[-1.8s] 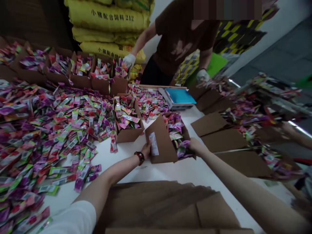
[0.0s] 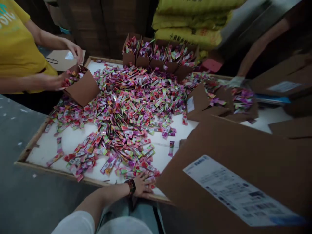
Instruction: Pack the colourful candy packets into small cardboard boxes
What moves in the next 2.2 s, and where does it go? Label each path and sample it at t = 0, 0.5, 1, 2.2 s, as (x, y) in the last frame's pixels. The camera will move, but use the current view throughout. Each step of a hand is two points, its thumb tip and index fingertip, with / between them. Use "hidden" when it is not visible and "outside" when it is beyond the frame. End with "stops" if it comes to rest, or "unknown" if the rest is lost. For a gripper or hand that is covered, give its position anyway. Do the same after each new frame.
small cardboard box with white label: hidden hidden (146, 171) (138, 175)

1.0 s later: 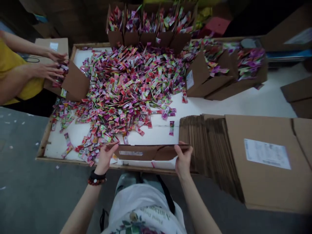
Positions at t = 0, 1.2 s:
small cardboard box with white label: (149, 153) (142, 157)
right hand: (177, 146)/(181, 143) (144, 186)/(139, 158)

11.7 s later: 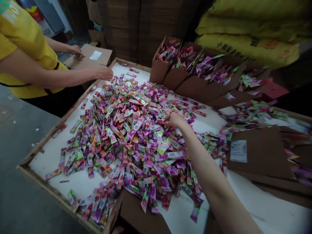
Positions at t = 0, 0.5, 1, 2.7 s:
small cardboard box with white label: hidden hidden (139, 225) outside
right hand: (162, 126)/(161, 123) (150, 123)/(146, 119) (154, 136)/(149, 133) (168, 190)/(168, 183)

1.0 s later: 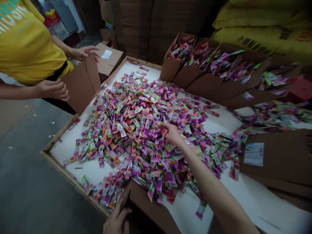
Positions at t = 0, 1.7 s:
small cardboard box with white label: (146, 211) outside
left hand: (121, 220)/(132, 211) (129, 168)/(131, 167)
right hand: (163, 132)/(157, 130) (175, 183)/(175, 177)

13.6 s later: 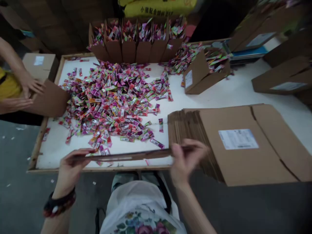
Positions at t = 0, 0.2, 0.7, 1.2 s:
small cardboard box with white label: (134, 155) (124, 157) (126, 155) (130, 160)
left hand: (94, 158)/(92, 152) (92, 151)/(95, 149) (101, 159)/(102, 151) (122, 155)/(116, 152)

